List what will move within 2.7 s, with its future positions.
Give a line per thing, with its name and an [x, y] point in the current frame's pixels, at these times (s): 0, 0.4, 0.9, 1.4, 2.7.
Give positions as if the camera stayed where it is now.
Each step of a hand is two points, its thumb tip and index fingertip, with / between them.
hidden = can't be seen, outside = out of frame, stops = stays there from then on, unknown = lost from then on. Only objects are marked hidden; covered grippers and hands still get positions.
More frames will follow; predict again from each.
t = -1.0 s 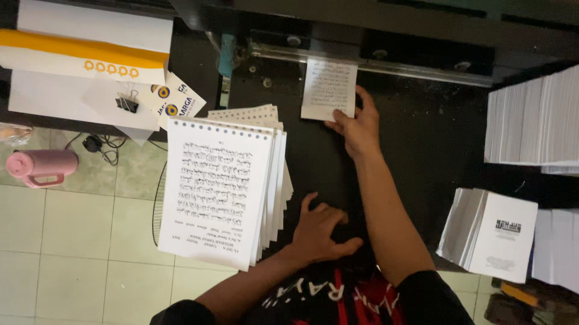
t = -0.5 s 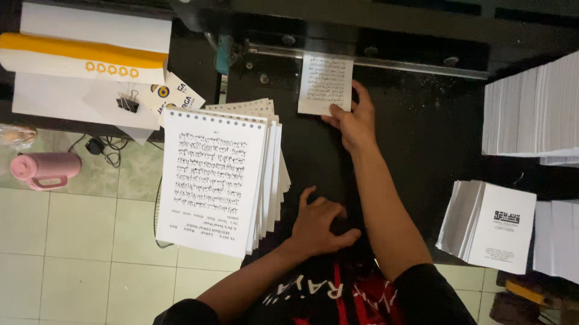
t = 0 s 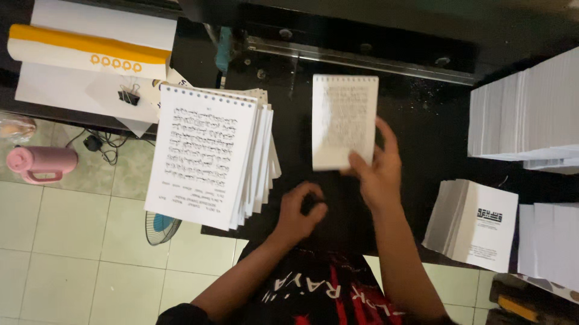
hole-punched booklet with Arabic text: [344, 123] [363, 197] [205, 164] [231, 148] [235, 167]
left hand: [327, 209]/[324, 200] [346, 247]/[393, 177] [280, 224]/[204, 196] [308, 193]/[255, 174] [471, 228]/[465, 212]
right hand: [352, 161]/[377, 127] [380, 237]/[406, 194] [474, 235]/[472, 220] [538, 252]/[538, 251] [503, 257]/[517, 241]

